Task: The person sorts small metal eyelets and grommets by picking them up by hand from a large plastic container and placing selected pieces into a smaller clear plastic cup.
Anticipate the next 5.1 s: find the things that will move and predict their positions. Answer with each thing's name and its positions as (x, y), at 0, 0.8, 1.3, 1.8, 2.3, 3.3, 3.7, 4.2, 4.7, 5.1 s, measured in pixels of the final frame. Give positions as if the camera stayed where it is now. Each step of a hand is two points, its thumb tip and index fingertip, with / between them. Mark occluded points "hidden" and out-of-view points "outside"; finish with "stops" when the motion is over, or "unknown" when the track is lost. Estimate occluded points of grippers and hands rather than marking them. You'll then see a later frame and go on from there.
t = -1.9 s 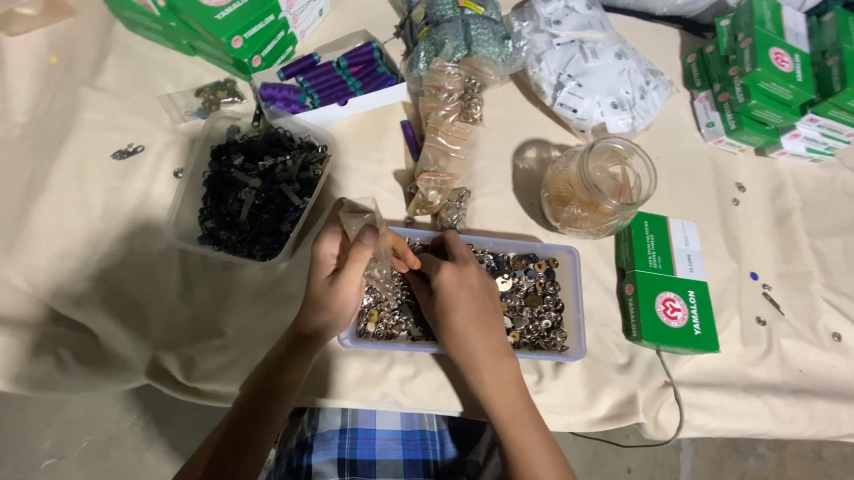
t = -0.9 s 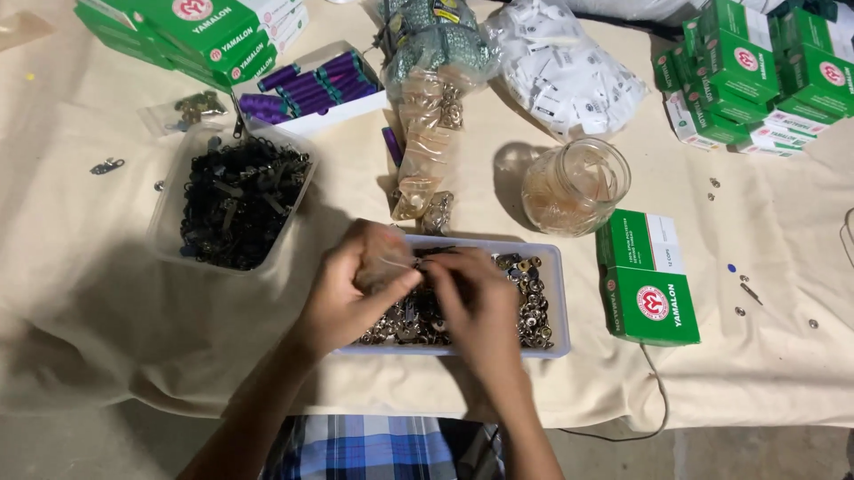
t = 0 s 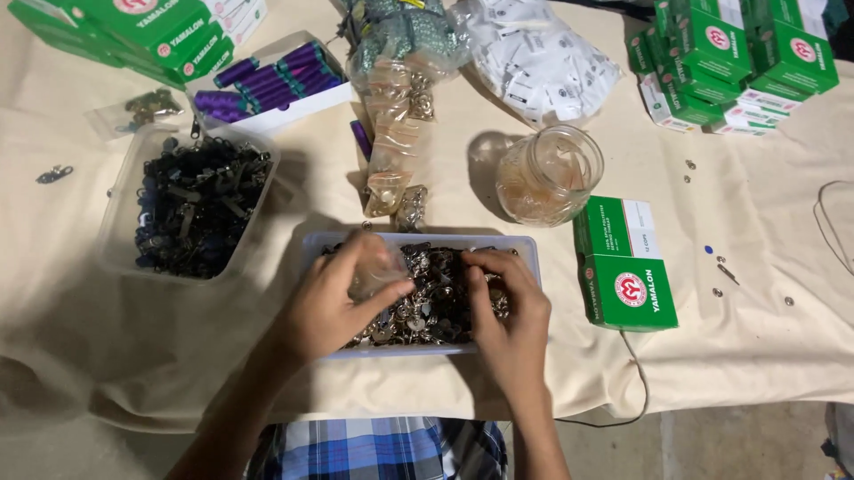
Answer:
small clear plastic bag: (375, 269) (349, 263) (347, 247) (359, 273) (360, 250) (380, 270) (374, 254) (385, 253) (378, 258) (375, 247)
left hand: (403, 290)/(391, 267) (367, 264)/(371, 242) (326, 240)/(366, 208) (379, 266)/(398, 244) (345, 250)/(373, 206) (403, 293)/(401, 240) (378, 257)/(394, 224) (386, 253)/(397, 227) (373, 250)/(387, 239) (386, 259)/(391, 218)
right hand: (476, 271)/(463, 261) (439, 282)/(427, 262) (405, 293)/(413, 270) (383, 310)/(381, 294) (446, 300)/(450, 279) (446, 293)/(439, 278) (457, 278)/(462, 254) (379, 339)/(421, 262) (425, 296)/(425, 268) (487, 302)/(461, 271)

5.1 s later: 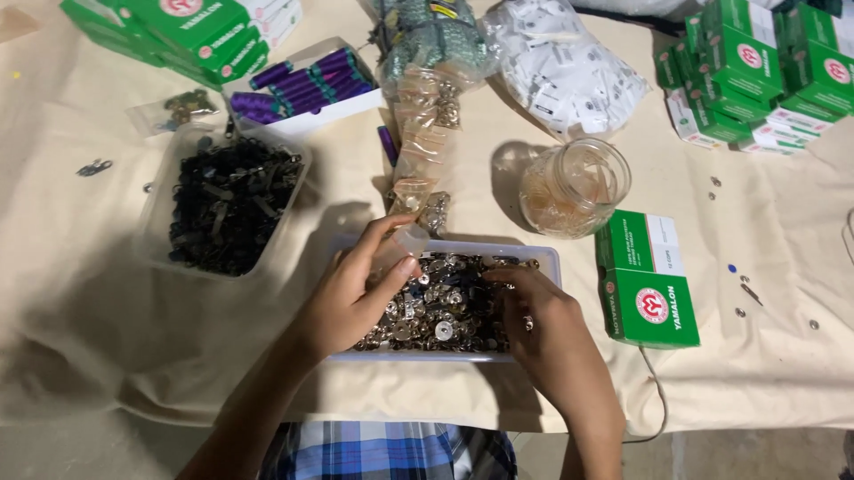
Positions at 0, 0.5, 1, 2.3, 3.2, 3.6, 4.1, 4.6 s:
small clear plastic bag: (400, 251) (409, 259) (409, 257) (385, 255) (404, 289) (399, 290) (401, 294) (400, 298)
left hand: (411, 263)/(417, 223) (413, 265)/(420, 248) (416, 263)/(419, 242) (392, 256)/(406, 246) (431, 304)/(431, 288) (430, 303)/(417, 287) (433, 309)/(427, 288) (432, 312)/(430, 292)
right hand: (508, 310)/(483, 278) (418, 322)/(463, 263) (461, 295)/(464, 273) (428, 303)/(447, 285) (434, 306)/(436, 289) (437, 307)/(436, 293) (440, 312)/(441, 284) (439, 312)/(439, 296)

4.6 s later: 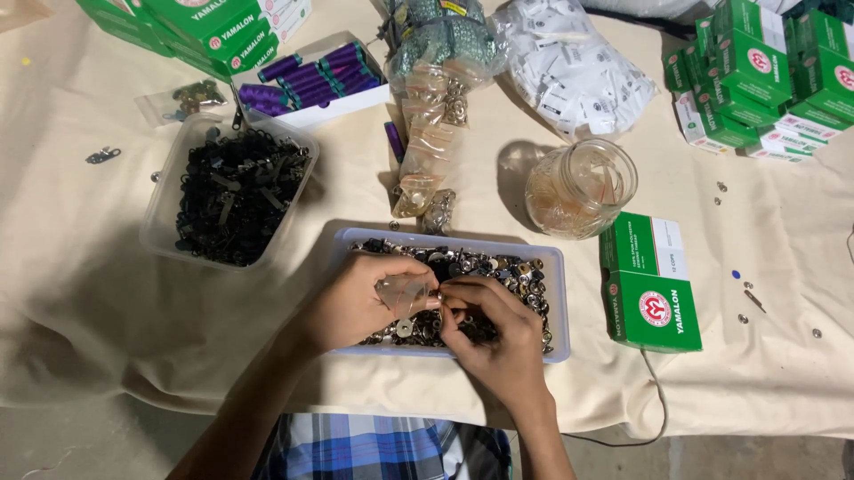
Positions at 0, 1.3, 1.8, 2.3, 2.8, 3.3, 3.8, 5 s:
small clear plastic bag: (403, 293) (399, 284) (356, 252) (392, 258) (408, 288) (410, 289) (413, 289) (351, 261)
left hand: (435, 308)/(433, 289) (427, 298)/(431, 286) (384, 245)/(373, 236) (414, 264)/(420, 232) (436, 296)/(439, 269) (442, 303)/(442, 272) (441, 301)/(441, 274) (347, 229)/(373, 228)
right hand: (442, 309)/(443, 293) (434, 293)/(425, 276) (409, 287)/(406, 268) (447, 275)/(442, 273) (474, 282)/(466, 270) (470, 288)/(460, 278) (471, 290)/(467, 268) (403, 275)/(400, 263)

